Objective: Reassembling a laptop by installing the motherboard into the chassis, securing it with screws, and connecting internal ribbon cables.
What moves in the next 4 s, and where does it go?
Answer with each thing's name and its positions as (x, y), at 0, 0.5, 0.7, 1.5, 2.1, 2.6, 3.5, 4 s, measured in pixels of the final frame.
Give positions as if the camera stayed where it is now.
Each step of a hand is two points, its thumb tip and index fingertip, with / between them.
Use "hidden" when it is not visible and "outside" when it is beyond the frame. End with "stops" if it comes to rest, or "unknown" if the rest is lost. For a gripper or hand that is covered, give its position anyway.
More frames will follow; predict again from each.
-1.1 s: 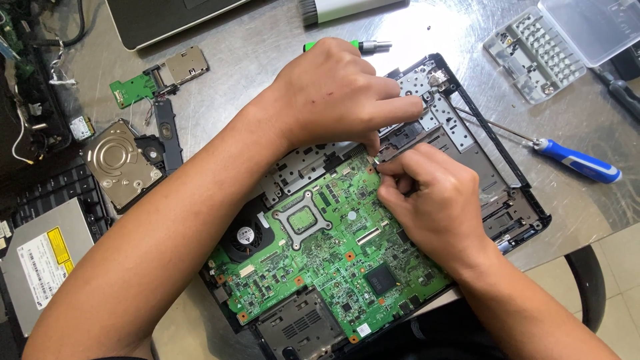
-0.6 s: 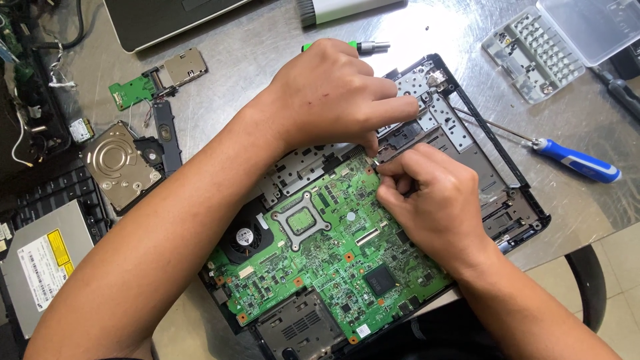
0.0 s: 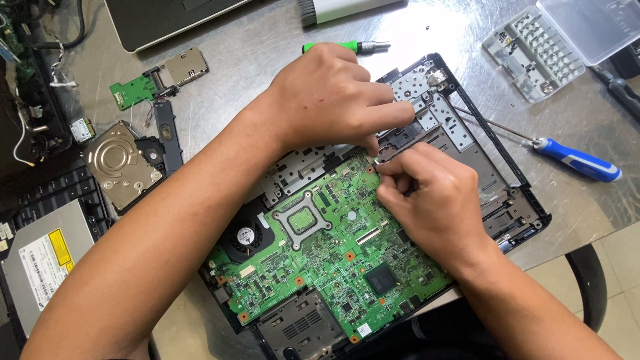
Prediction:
small silver metal piece: (376, 163) (389, 160) (404, 153) (604, 5) hidden hidden hidden hidden
left hand: (384, 147)/(386, 110) (404, 137)/(392, 108) (389, 119)/(381, 75) (222, 123)/(203, 106) (162, 172)/(143, 169) (190, 167)/(168, 155) (223, 179)/(220, 173) (226, 176)/(223, 172)
right hand: (391, 177)/(387, 178) (402, 175)/(398, 179) (416, 167)/(408, 168) outside (543, 26)/(555, 13) (558, 13)/(566, 15) (380, 165)/(366, 147) (380, 162)/(378, 152)

